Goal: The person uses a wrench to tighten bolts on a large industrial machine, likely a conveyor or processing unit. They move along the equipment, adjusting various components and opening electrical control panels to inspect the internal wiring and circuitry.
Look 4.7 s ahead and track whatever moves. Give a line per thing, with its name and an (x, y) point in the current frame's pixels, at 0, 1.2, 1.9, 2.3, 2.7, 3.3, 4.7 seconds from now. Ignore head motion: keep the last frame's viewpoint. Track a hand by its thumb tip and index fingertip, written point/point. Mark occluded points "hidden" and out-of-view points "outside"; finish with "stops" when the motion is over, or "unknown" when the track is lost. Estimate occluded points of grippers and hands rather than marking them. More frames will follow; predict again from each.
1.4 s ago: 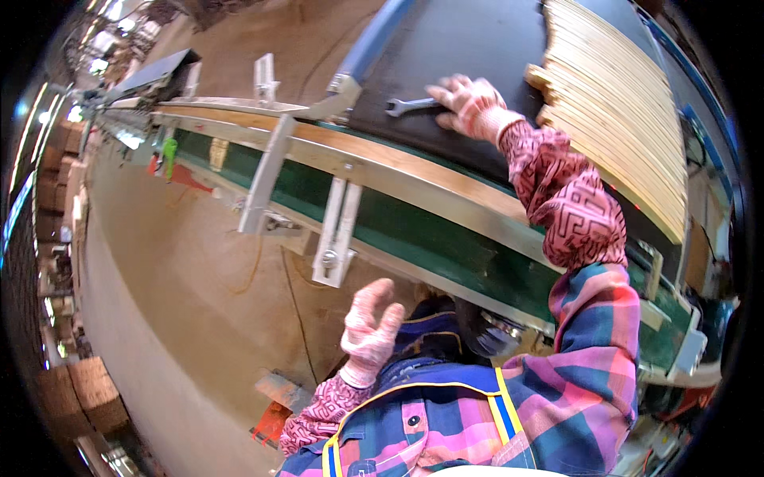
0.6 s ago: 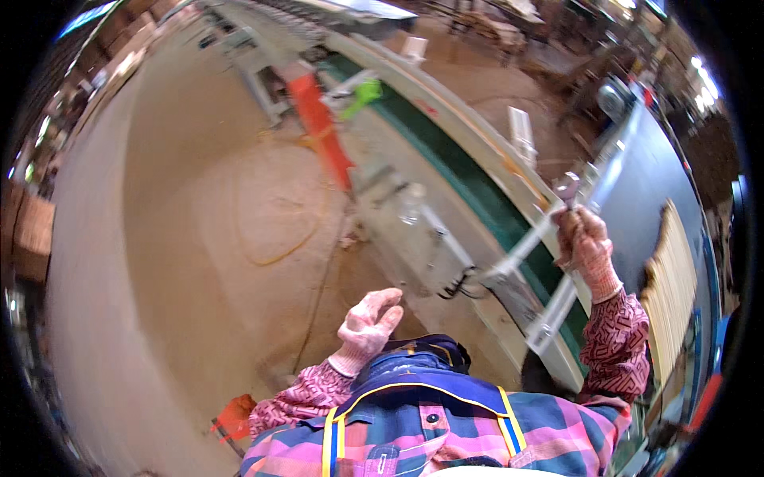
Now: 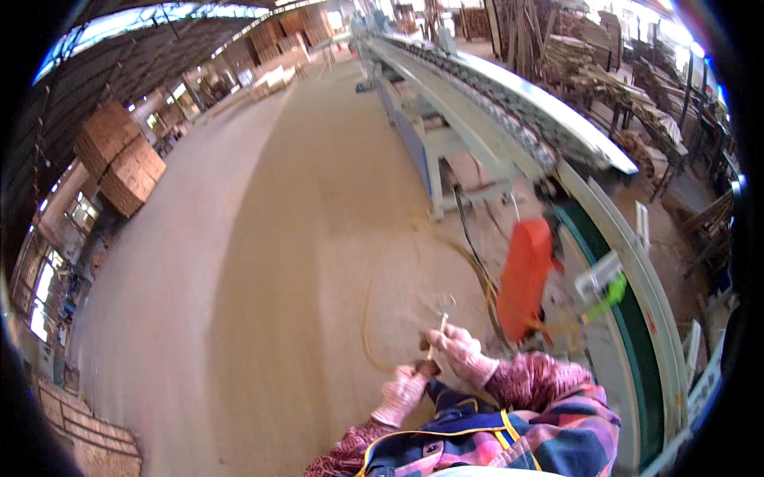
steel open-end wrench: (437, 336) (391, 80) (425, 44) (430, 39) (434, 32) (443, 33) hidden
left hand: (431, 366)/(431, 374) (362, 110)/(362, 113) (386, 81)/(389, 83) (394, 76)/(396, 79) (401, 74)/(404, 76) stops
right hand: (435, 337)/(427, 339) (389, 80)/(386, 87) (421, 47)/(426, 45) (427, 42)/(432, 38) (429, 38)/(435, 34) (439, 34)/(445, 33) (438, 32)/(445, 29)

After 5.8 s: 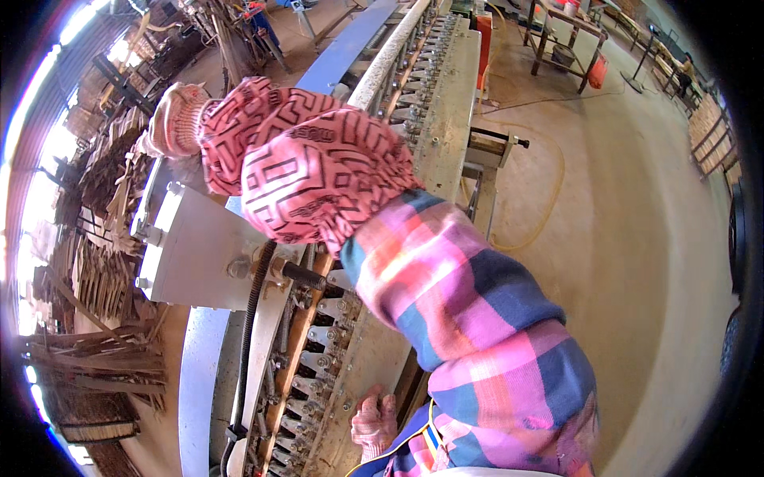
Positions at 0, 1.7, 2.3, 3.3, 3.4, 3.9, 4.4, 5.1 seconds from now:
steel open-end wrench: (153, 179) outside hidden hidden hidden hidden hidden hidden
left hand: (390, 400)/(377, 392) outside outside unknown
right hand: (253, 112)/(271, 108) outside unknown

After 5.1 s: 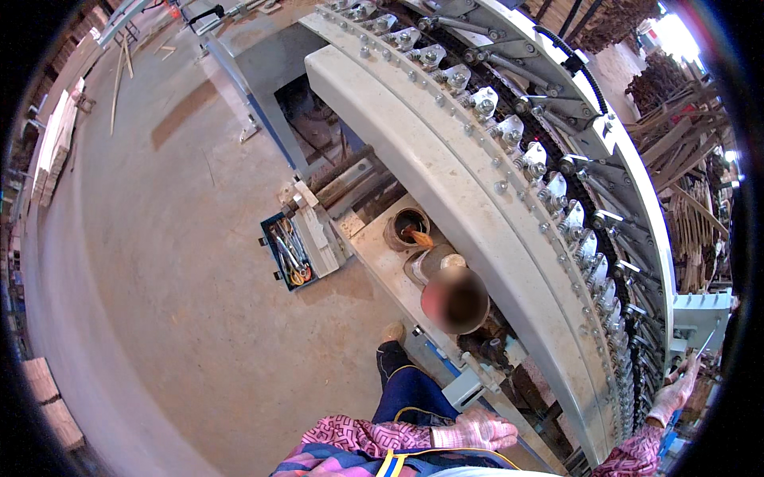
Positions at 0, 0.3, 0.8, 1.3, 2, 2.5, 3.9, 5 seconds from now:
steel open-end wrench: (700, 352) (704, 353) hidden hidden (722, 274) (726, 296) outside outside
left hand: (511, 442)/(514, 433) (515, 445)/(516, 434) (535, 451)/(537, 441) (553, 450)/(553, 440) (563, 440)/(560, 429) (562, 447)/(560, 437) outside outside
right hand: (693, 363)/(695, 351) (697, 367)/(703, 349) (702, 369)/(711, 358) unknown

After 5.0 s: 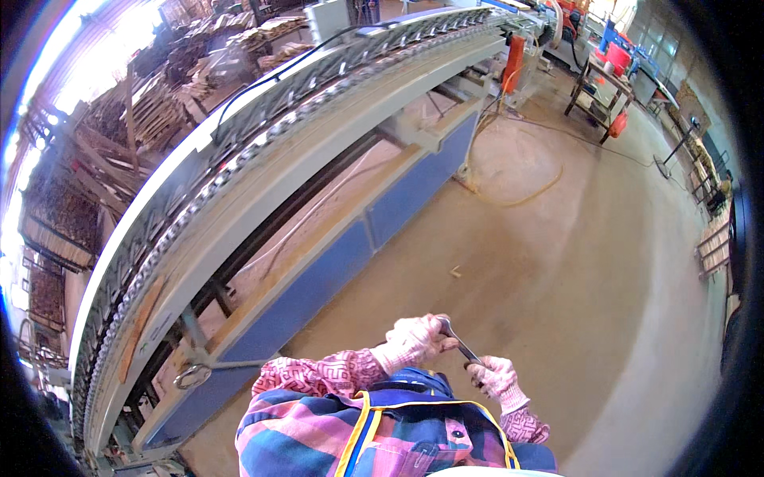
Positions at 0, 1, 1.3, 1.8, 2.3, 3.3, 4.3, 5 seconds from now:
steel open-end wrench: (463, 349) (587, 105) (577, 83) (581, 61) (566, 34) (550, 9) stops
left hand: (456, 337)/(447, 326) (592, 106)/(592, 109) (582, 82)/(580, 84) (585, 56)/(585, 60) (571, 33)/(571, 35) (551, 9)/(554, 13) (554, 6)/(555, 7) (550, 4)/(552, 6)
right hand: (474, 362)/(473, 363) (599, 113)/(589, 114) (581, 88)/(581, 92) (583, 65)/(581, 67) (571, 39)/(569, 40) (553, 5)/(555, 7) (549, 7)/(550, 8) (536, 3)/outside

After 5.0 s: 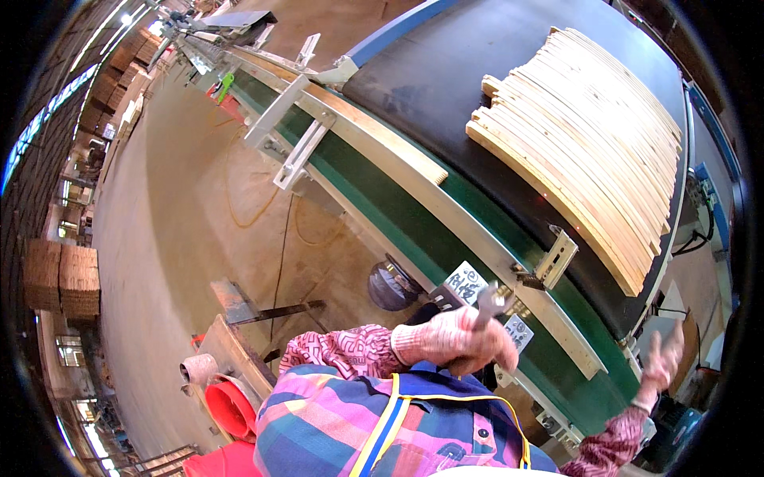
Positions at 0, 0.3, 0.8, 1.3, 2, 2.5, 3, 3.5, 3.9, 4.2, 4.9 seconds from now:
steel open-end wrench: (481, 322) (447, 258) (476, 180) (287, 270) (235, 266) (190, 252) (203, 263) (194, 225) (187, 233) (157, 224) (201, 242)
left hand: (499, 338)/(503, 362) (470, 253)/(491, 275) (485, 142)/(509, 163) (280, 242)/(303, 241) (232, 246)/(246, 247) (184, 236)/(193, 231) (187, 248)/(196, 247) (173, 209)/(180, 210) (166, 218)/(171, 220) (154, 219)/(159, 220) (205, 248)/(206, 254)
right hand: (658, 338)/(678, 322) (597, 290)/(617, 241) (601, 268)/(613, 219) (661, 238)/(683, 205) (337, 136)/(340, 121) (170, 227)/(175, 218) (208, 281)/(217, 279) (201, 254)/(209, 256) (192, 269)/(199, 266) (147, 251)/(157, 252) (304, 258)/(312, 258)

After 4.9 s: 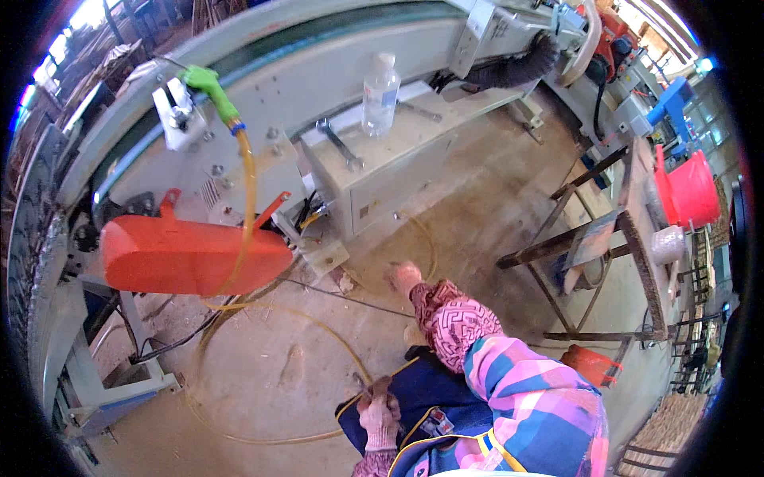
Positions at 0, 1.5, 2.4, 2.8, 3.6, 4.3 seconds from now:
steel open-end wrench: (365, 391) (348, 309) (352, 314) (343, 325) (343, 315) (354, 312)
left hand: (381, 379)/(388, 381) (358, 306)/(362, 308) (362, 310)/(367, 313) (353, 319)/(358, 322) (352, 309)/(356, 313) (365, 305)/(369, 307)
right hand: (388, 272)/(387, 266) (368, 202)/(366, 206) (361, 197)/(367, 191) (357, 200)/(364, 201) (369, 205)/(370, 209) (365, 206)/(376, 202)

